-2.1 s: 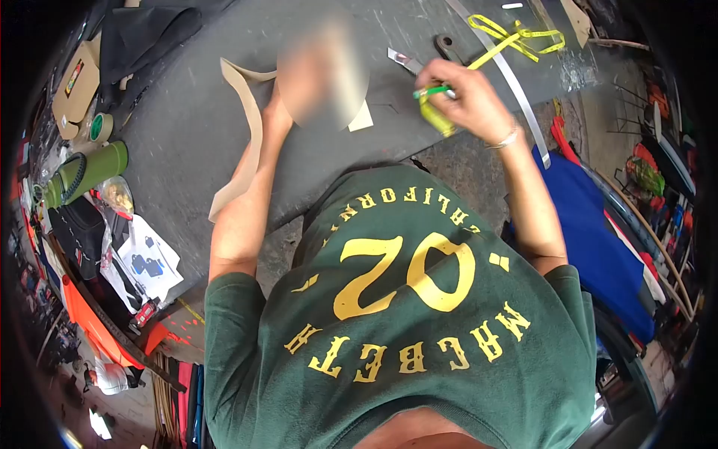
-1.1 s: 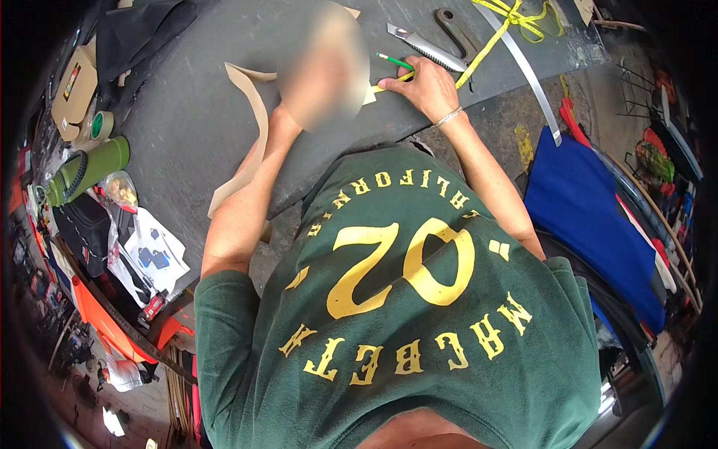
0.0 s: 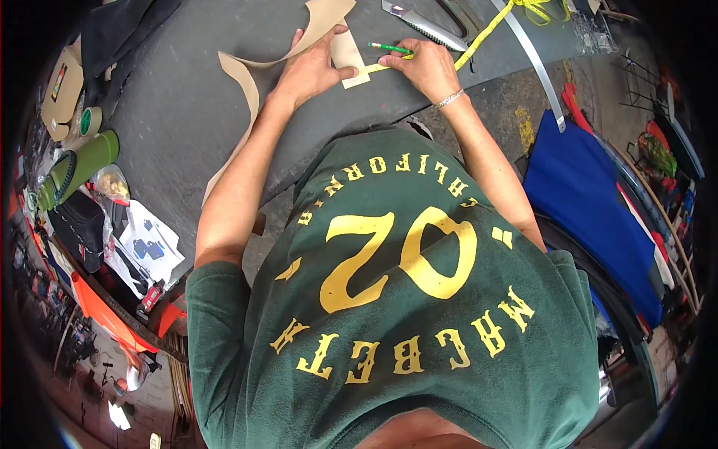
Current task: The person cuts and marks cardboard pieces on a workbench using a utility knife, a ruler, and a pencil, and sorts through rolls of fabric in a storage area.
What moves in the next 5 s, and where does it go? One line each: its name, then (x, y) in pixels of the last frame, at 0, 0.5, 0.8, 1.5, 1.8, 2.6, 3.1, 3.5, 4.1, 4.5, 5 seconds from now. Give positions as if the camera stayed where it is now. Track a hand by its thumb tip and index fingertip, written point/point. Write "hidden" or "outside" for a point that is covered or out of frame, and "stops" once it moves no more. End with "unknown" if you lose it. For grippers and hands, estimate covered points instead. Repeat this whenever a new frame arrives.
tan cardboard pattern piece: (275, 61) (274, 58) (280, 58) (280, 60) (283, 60) (280, 55) outside outside outside stops
green pencil: (393, 48) (394, 48) (393, 49) (404, 55) (398, 56) (379, 52) (393, 16) outside outside outside outside
yellow measuring tape: (485, 34) (485, 35) (484, 36) (479, 39) (478, 41) (475, 39) (492, 20) (506, 4) outside outside outside
left hand: (355, 70)/(345, 28) (354, 66)/(343, 23) (354, 72)/(343, 25) (354, 70)/(341, 20) (354, 69)/(339, 19) (351, 65)/(338, 20) (316, 8)/outside outside outside stops
right hand: (380, 61)/(397, 55) (380, 60)/(397, 55) (381, 61)/(396, 55) (375, 58)/(378, 49) (371, 66)/(376, 60) (364, 65)/(369, 60) (364, 32)/(370, 30) outside outside stops

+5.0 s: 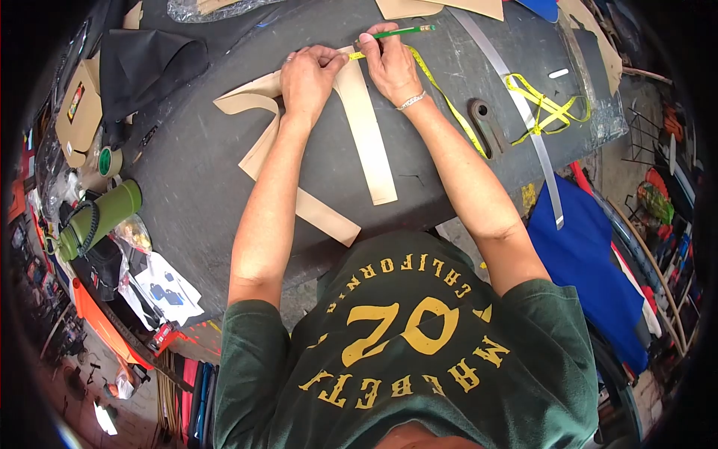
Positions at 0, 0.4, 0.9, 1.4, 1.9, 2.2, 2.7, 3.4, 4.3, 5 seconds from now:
tan cardboard pattern piece: (269, 84) (270, 87) (272, 86) (272, 86) (339, 62) (334, 61) (329, 59) (330, 60) (325, 60) (269, 94)
green pencil: (398, 33) (395, 37) (381, 35) (375, 37) outside outside outside hidden hidden hidden
silver utility knife: (452, 142) (452, 142) (452, 142) (452, 142) (452, 142) (452, 142) (531, 161) (528, 196) (468, 266) (439, 223)
long steel ruler: (525, 110) (525, 110) (525, 110) (525, 110) (525, 110) (525, 110) (525, 110) (504, 113) (419, 152) (390, 162)
left hand: (347, 57)/(335, 57) (348, 62)/(335, 61) (349, 60)/(338, 59) (350, 60)/(338, 59) (344, 72)/(315, 48) (336, 74)/(310, 52) (327, 77)/(310, 56) (347, 96)/(320, 62) (331, 86)/(312, 67) (365, 106)/(330, 58)
right hand: (362, 38)/(371, 34) (360, 46)/(367, 42) (355, 47)/(365, 44) (353, 48)/(365, 46) (434, 9)/(451, 1) (490, 122)/(495, 118) (523, 160)/(528, 149) (521, 194)/(528, 189) (458, 260)/(463, 260) (423, 221)/(428, 223)

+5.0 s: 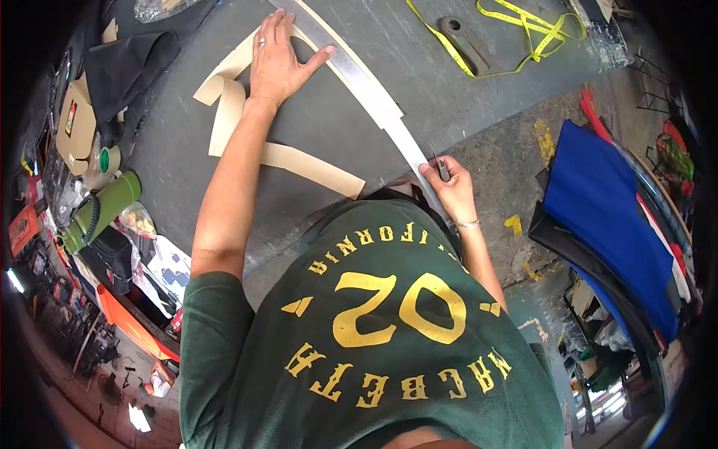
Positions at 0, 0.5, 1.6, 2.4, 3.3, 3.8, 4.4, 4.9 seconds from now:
silver utility knife: (442, 168) (443, 156) (445, 154) (446, 154) (448, 155) (448, 154) (454, 158) (321, 21)
long steel ruler: (379, 110) (378, 106) (380, 105) (383, 108) (367, 89) (371, 91) (375, 99) (382, 113)
right hand: (422, 167)/(429, 171) (421, 158)/(430, 170) (421, 157)/(432, 172) (421, 156)/(432, 170) (423, 155)/(433, 168) (423, 155)/(432, 169) (429, 158)/(446, 168) (332, 40)/(327, 7)

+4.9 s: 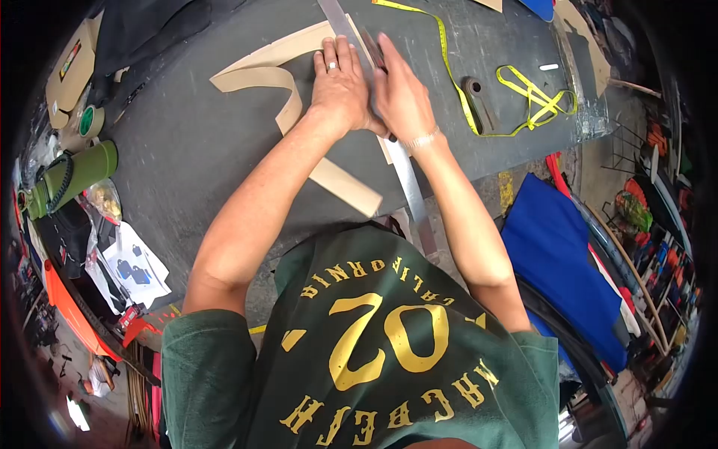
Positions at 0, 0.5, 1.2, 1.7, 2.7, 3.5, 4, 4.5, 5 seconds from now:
tan cardboard pattern piece: (286, 49) (286, 49) (286, 49) (286, 49) (286, 48) (271, 52) (246, 118) (241, 114) (306, 156)
silver utility knife: (374, 49) (359, 32) (370, 57) (405, 143) (469, 173) (449, 123) stops
long steel ruler: (395, 150) (383, 124) (394, 154) (383, 115) (450, 106) (450, 165) stops
left hand: (379, 132)/(349, 47) (378, 133)/(351, 46) (379, 128)/(353, 48) (378, 128)/(347, 50) (277, 93)/(240, 53) (246, 77)/(228, 61) (244, 65)/(235, 60) (231, 68)/(228, 64) (258, 24)/outside
right hand: (379, 72)/(386, 39) (363, 47)/(361, 21) (372, 78)/(373, 49) (407, 165)/(410, 131) (464, 181)/(481, 178) (399, 90)/(402, 89) (396, 89)/(404, 89) (390, 94)/(402, 88) (349, 105)/(349, 47)

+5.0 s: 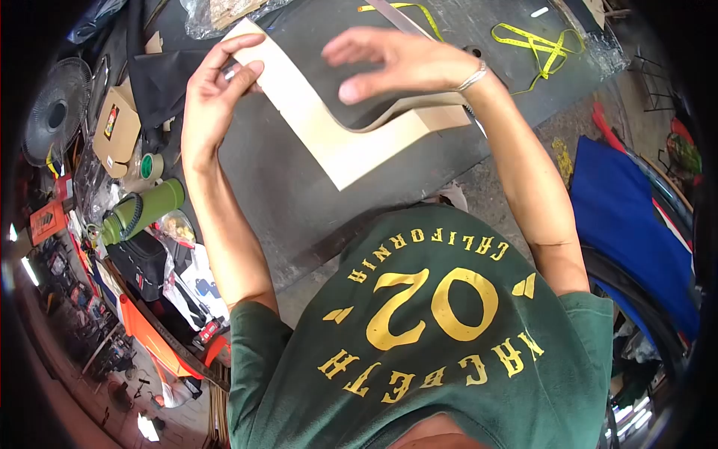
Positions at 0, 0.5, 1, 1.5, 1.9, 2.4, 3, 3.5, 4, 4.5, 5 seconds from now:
tan cardboard pattern piece: (331, 146) (336, 147) (354, 141) (362, 140) (364, 137) stops
left hand: (259, 62)/(259, 39) (261, 119)/(246, 105) (298, 178)/(296, 172) (309, 183)/(307, 171) (353, 186)/(346, 163) (346, 170)/(354, 149) (349, 168)/(354, 150) unknown
right hand: (343, 96)/(335, 55) (355, 100)/(351, 90) (376, 134)/(385, 112) (345, 105)/(360, 96) (370, 91)/(372, 88) (358, 99)/(345, 75) (379, 132)/(363, 105) (381, 130)/(365, 104) stops

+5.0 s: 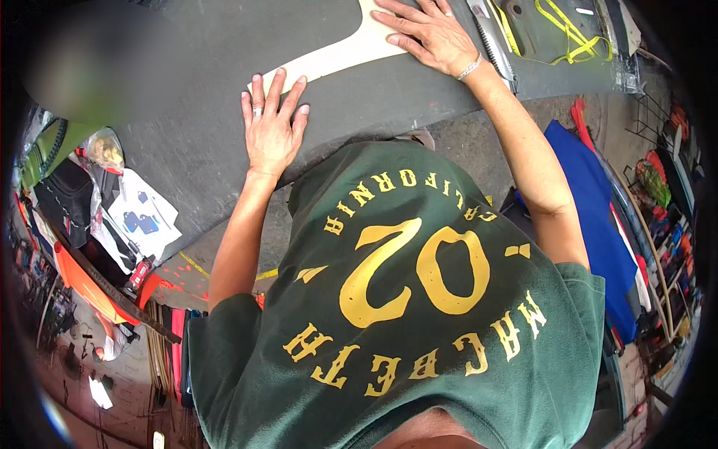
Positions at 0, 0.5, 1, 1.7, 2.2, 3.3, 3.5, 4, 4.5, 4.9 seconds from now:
tan cardboard pattern piece: (368, 43) (370, 43) (368, 30) (371, 22) hidden (380, 35) stops
long steel ruler: (487, 47) (487, 47) (487, 47) (487, 47) (487, 47) (482, 25) (426, 12) (390, 22) (389, 27) (391, 36)
left hand: (306, 108)/(304, 80) (295, 115)/(289, 85) (360, 12)/outside outside unknown

